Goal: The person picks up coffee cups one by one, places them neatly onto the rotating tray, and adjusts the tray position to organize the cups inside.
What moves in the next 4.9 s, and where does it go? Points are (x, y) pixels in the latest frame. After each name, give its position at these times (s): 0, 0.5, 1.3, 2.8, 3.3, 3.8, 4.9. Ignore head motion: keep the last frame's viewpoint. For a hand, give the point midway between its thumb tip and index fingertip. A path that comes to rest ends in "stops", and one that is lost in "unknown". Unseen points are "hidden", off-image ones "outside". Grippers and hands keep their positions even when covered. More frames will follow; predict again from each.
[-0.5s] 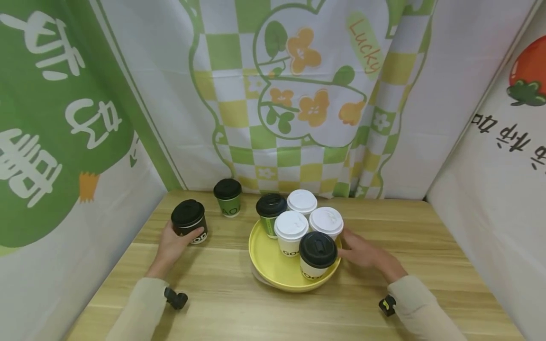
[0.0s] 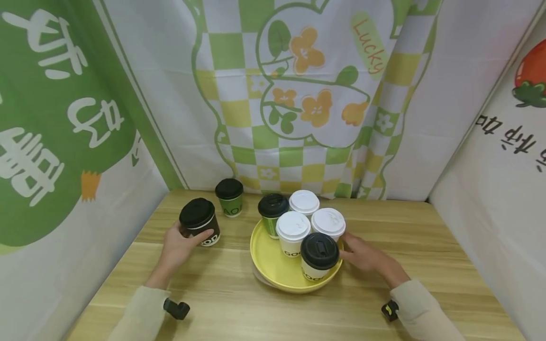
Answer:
black coffee cup with black lid: (200, 222) (226, 225) (256, 233) (261, 235) (272, 208) stops
left hand: (200, 222) (226, 228) (256, 233) (255, 234) (216, 226) (210, 212) (227, 193)

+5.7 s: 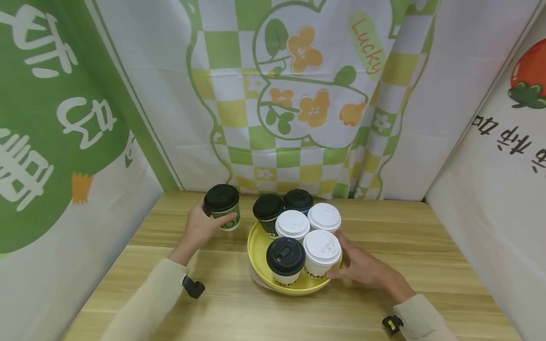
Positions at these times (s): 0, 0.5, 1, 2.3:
green coffee cup with black lid: (223, 207) (241, 221) (253, 234) (259, 239)
left hand: (223, 203) (240, 219) (251, 231) (255, 235)

